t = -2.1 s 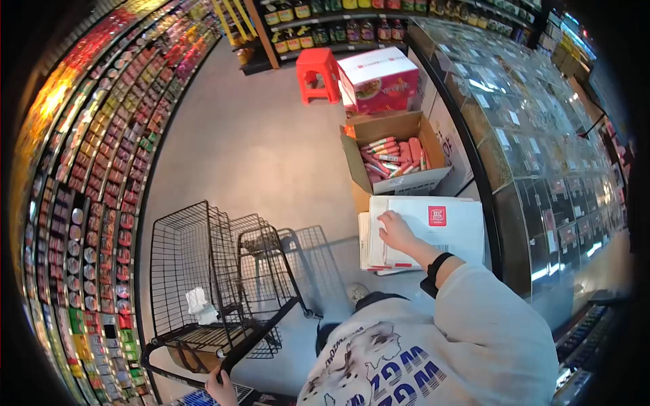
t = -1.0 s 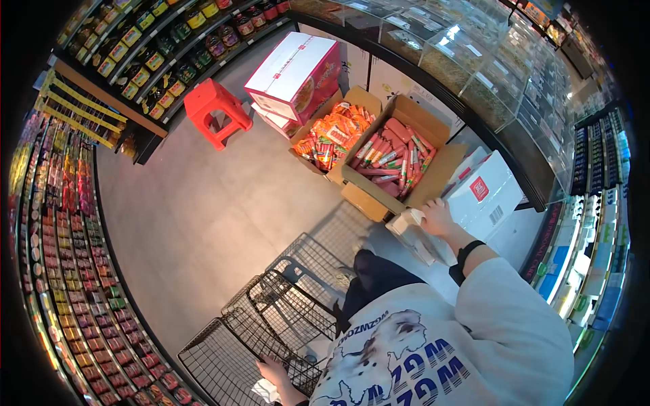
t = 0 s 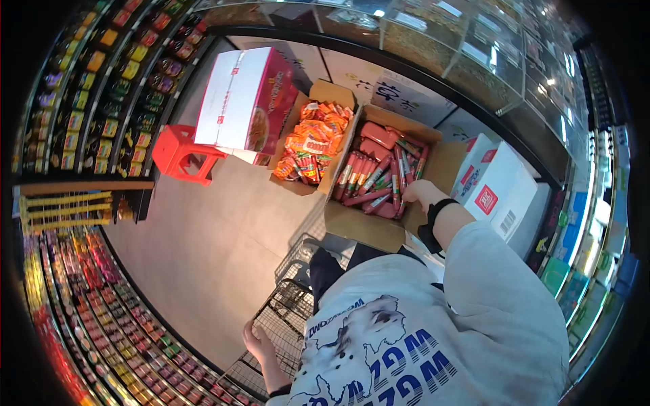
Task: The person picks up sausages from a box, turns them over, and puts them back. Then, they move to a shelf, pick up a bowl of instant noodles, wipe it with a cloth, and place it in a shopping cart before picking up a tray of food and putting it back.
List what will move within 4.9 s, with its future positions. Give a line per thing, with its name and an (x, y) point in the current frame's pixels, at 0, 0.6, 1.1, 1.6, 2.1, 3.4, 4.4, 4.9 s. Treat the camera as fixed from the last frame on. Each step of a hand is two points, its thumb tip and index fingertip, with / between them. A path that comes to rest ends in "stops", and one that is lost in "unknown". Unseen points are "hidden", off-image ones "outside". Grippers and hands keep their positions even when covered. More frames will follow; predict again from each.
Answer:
black wire shopping cart: (276, 340) (262, 299) (285, 300) (274, 289) (271, 285) (271, 285) hidden hidden
pink wrapped sausage: hidden hidden hidden hidden hidden (401, 163) (393, 169) (381, 172)
pink wrapped sausage: hidden hidden hidden hidden hidden (296, 182) (387, 207) (353, 203)
left hand: (258, 328)/(251, 322) (303, 259)/(301, 248) (293, 274)/(289, 263) (281, 238)/(280, 231) (282, 184)/(283, 185) (301, 172)/(301, 175) (391, 171)/(408, 176) (368, 196)/(375, 169)
right hand: (404, 199)/(409, 194) (393, 184)/(409, 165) (392, 178)/(403, 171) (391, 182)/(406, 173) (393, 190)/(413, 185) (387, 183)/(411, 175) (385, 200)/(404, 180) (381, 233)/(391, 190)

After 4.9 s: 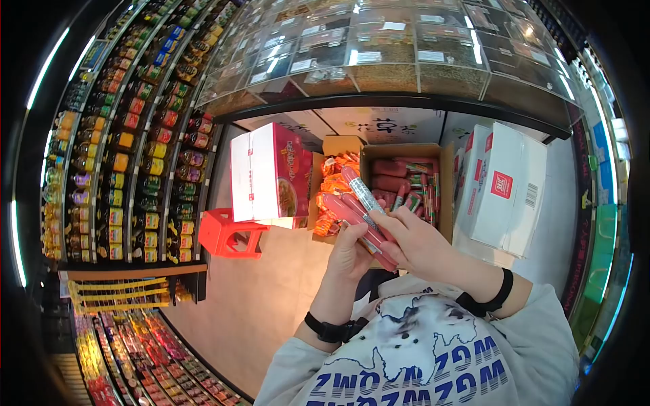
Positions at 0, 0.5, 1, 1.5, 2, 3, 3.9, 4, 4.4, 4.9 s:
pink wrapped sausage: (367, 201) (332, 236) (310, 251) (298, 269) (293, 279) (282, 255) (303, 253) (307, 245) (322, 244) (329, 221)
pink wrapped sausage: hidden hidden hidden hidden hidden hidden hidden (296, 261) (292, 254) (296, 231)
pink wrapped sausage: (357, 233) (315, 256) (286, 273) (275, 290) (274, 298) (266, 274) (284, 269) (299, 271) (293, 264) (296, 258)
left hand: (364, 223)/(370, 200) (305, 243)/(310, 220) (284, 264)/(277, 239) (270, 284)/(269, 256) (266, 293)/(268, 262) (254, 268)/(255, 242) (266, 259)/(273, 239) (273, 256)/(289, 231) (273, 245)/(284, 229) (306, 242)/(300, 223)
right hand: (385, 249)/(378, 213) (379, 252)/(362, 235) (357, 260)/(345, 231) (343, 277)/(328, 254) (340, 289)/(325, 266) (325, 262)/(311, 240) (329, 266)/(321, 241) (330, 264)/(326, 244) (332, 271)/(335, 244) (331, 249)/(333, 240)

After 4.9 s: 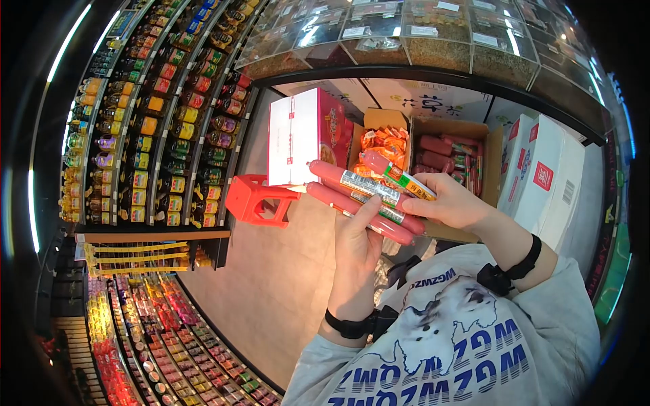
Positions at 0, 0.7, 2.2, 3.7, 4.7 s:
pink wrapped sausage: (400, 177) (404, 185) (421, 192) (481, 151) (470, 154)
pink wrapped sausage: (364, 185) (365, 192) (360, 207) (408, 206) (400, 199)
pink wrapped sausage: (376, 207) (374, 213) (360, 223) (351, 238) (347, 229)
pink wrapped sausage: (360, 214) (358, 223) (340, 231) (332, 248) (330, 237)
left hand: (376, 196)/(366, 177) (375, 208)/(361, 179) (338, 208)/(332, 192) (368, 240)/(351, 221) (343, 215)/(336, 203)
right hand: (403, 206)/(400, 198) (410, 221)/(405, 207) (418, 222)/(415, 203) (466, 170)/(451, 156) (457, 181)/(453, 175)

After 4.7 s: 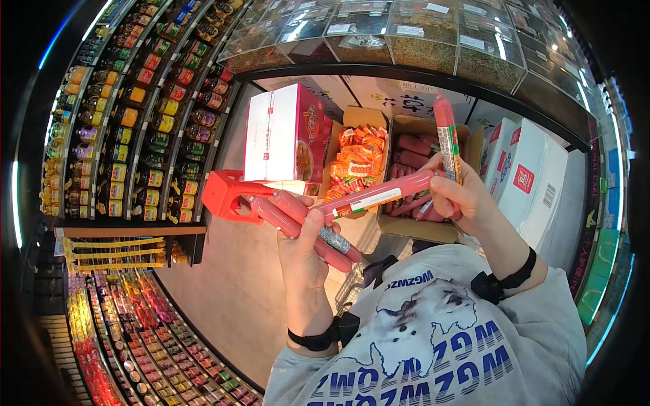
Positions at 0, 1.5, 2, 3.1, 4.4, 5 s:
pink wrapped sausage: (449, 152) (409, 178) (426, 169) (437, 157) (491, 161) (415, 191)
pink wrapped sausage: (374, 196) (400, 196) (412, 187) (420, 170) (470, 180) (400, 206)
pink wrapped sausage: (318, 225) (341, 207) (345, 205) (382, 232) (384, 207) (386, 222)
pink wrapped sausage: (301, 233) (324, 223) (326, 221) (359, 220) (321, 230) (354, 224)
left hand: (314, 211)/(307, 199) (314, 199)/(314, 183) (315, 202)/(319, 186) (373, 235)/(387, 216) (317, 218)/(333, 198) (361, 206)/(363, 199)
right hand: (434, 179)/(430, 172) (397, 220)/(396, 199) (407, 207)/(403, 190) (417, 182)/(404, 161) (454, 205)/(450, 182) (406, 232)/(394, 219)

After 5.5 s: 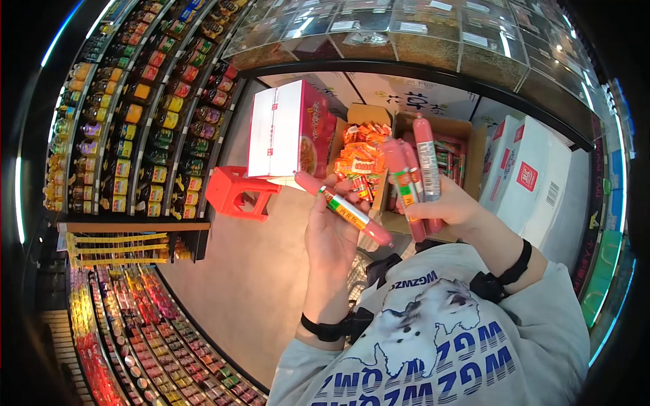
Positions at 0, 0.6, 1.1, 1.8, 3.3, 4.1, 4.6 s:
pink wrapped sausage: (428, 165) (444, 166) (460, 164) (466, 165) (439, 186) hidden hidden
pink wrapped sausage: (414, 180) (430, 184) hidden hidden hidden hidden hidden
pink wrapped sausage: (405, 190) (417, 189) (432, 182) (436, 181) hidden hidden hidden
pink wrapped sausage: (343, 208) (335, 205) (345, 207) (348, 210) (423, 195) hidden hidden
left hand: (317, 194)/(336, 179) (311, 216)/(308, 185) (320, 220)/(310, 185) (322, 228)/(312, 192) (422, 212)/(421, 196) (398, 218)/(399, 209) (352, 250)/(357, 248)
right hand: (406, 212)/(402, 198) (417, 217)/(405, 192) (430, 209)/(415, 180) (431, 210)/(418, 179) (424, 196)/(424, 195) (441, 200)/(441, 199) (403, 217)/(400, 214)

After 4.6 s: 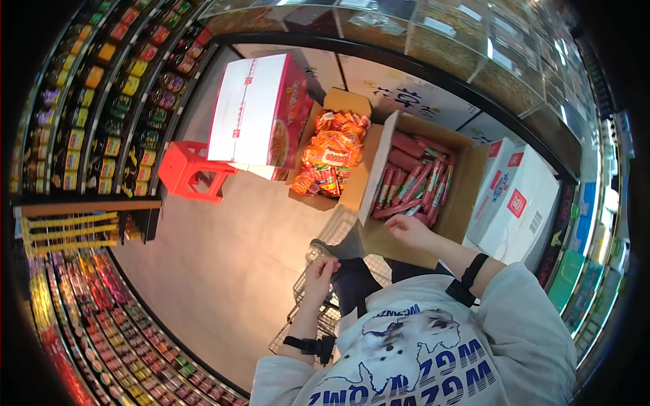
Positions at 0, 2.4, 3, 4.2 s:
black wire shopping cart: (317, 315) outside outside outside
left hand: (331, 263)/(336, 260) (247, 402)/(255, 403) (226, 400)/(232, 401) outside
right hand: (391, 231)/(387, 227) (237, 301)/(236, 295) (195, 343)/(196, 340) (209, 398)/(213, 401)

